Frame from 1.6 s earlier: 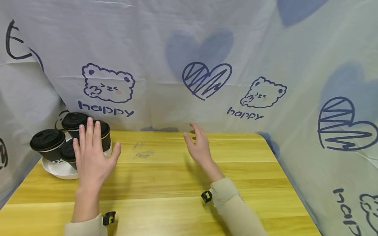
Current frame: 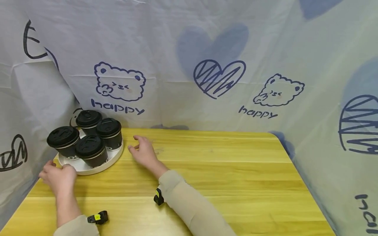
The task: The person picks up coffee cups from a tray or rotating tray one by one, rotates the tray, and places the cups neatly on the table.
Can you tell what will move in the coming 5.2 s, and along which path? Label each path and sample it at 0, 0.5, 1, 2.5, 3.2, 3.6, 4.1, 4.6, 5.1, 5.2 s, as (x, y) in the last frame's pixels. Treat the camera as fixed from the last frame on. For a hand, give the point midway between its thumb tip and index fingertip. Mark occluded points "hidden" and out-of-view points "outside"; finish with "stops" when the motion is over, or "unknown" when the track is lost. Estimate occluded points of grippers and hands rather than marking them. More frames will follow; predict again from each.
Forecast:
round white tray: (91, 154) (90, 153) (90, 153) (141, 154) (177, 153) (187, 153) stops
black lidded coffee cup: (110, 133) (110, 133) (110, 133) (158, 140) (195, 143) (205, 145) stops
black lidded coffee cup: (90, 122) (90, 122) (90, 122) (147, 123) (187, 124) (198, 126) stops
black lidded coffee cup: (65, 142) (65, 142) (65, 142) (122, 135) (163, 132) (174, 131) stops
black lidded coffee cup: (92, 151) (92, 150) (92, 150) (137, 153) (174, 152) (183, 152) stops
left hand: (62, 162) (75, 166) (75, 166) (121, 155) (155, 151) (165, 151) stops
right hand: (133, 139) (124, 145) (122, 146) (166, 148) (198, 150) (208, 152) (210, 153) (210, 145) stops

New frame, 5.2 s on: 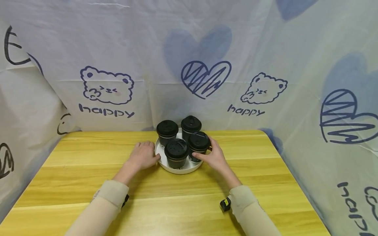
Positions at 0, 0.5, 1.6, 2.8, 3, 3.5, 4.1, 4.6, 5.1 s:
black lidded coffee cup: (198, 146) (198, 146) (199, 146) (203, 138) (204, 137) (211, 136) (223, 134) (233, 132) (241, 132)
right hand: (198, 143) (197, 143) (197, 145) (199, 138) (201, 137) (208, 136) (218, 134) (228, 131) (236, 130)

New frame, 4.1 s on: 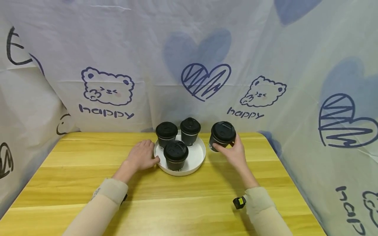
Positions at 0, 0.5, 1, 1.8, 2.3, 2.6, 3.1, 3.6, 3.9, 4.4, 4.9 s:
black lidded coffee cup: (222, 136) (232, 134) (241, 134) (249, 136) (252, 139) stops
right hand: (218, 136) (227, 134) (236, 132) (244, 134) (247, 138) (250, 139) (250, 139) (253, 132) (247, 127) (226, 132) (211, 139)

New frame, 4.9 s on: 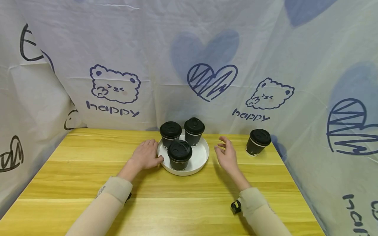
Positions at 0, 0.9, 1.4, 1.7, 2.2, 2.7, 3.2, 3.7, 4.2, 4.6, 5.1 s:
black lidded coffee cup: (194, 131) (194, 131) (194, 131) (195, 132) (196, 132) (197, 133) (198, 134) (199, 135) (200, 137) stops
black lidded coffee cup: (171, 134) (171, 134) (171, 133) (171, 132) (172, 132) (173, 132) (174, 131) (175, 130) (176, 129) (178, 129) (179, 129)
black lidded coffee cup: (180, 155) (180, 155) (179, 155) (178, 155) (176, 154) (175, 154) (173, 153) (172, 152) (170, 151) (169, 149) (168, 148)
right hand: (215, 140) (205, 149) (205, 149) (205, 150) (204, 152) (208, 144) (206, 144) (206, 146) (206, 148) (206, 149) (208, 146)

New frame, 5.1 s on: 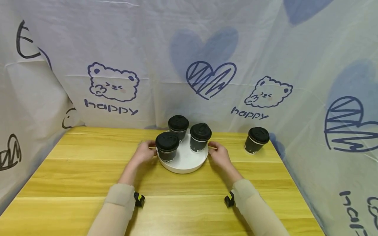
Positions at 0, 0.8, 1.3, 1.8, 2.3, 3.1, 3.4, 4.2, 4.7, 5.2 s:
black lidded coffee cup: (200, 137) (201, 139) (201, 141) (201, 142) (201, 143) stops
black lidded coffee cup: (178, 127) (181, 128) (182, 128) (183, 129) (185, 129) stops
black lidded coffee cup: (167, 146) (166, 145) (165, 143) (165, 142) (165, 141) stops
right hand: (207, 144) (206, 146) (205, 148) (206, 146) (205, 147) (207, 147) (207, 146) (201, 145) stops

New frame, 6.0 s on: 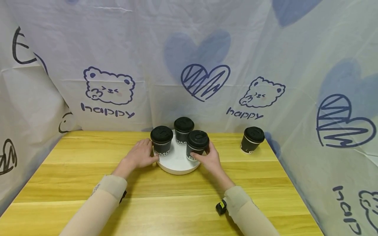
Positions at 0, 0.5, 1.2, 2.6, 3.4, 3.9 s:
black lidded coffee cup: (197, 145) (200, 143) (208, 143) (224, 143) (231, 140) (232, 140)
right hand: (196, 144) (198, 142) (205, 143) (220, 143) (226, 139) (229, 139)

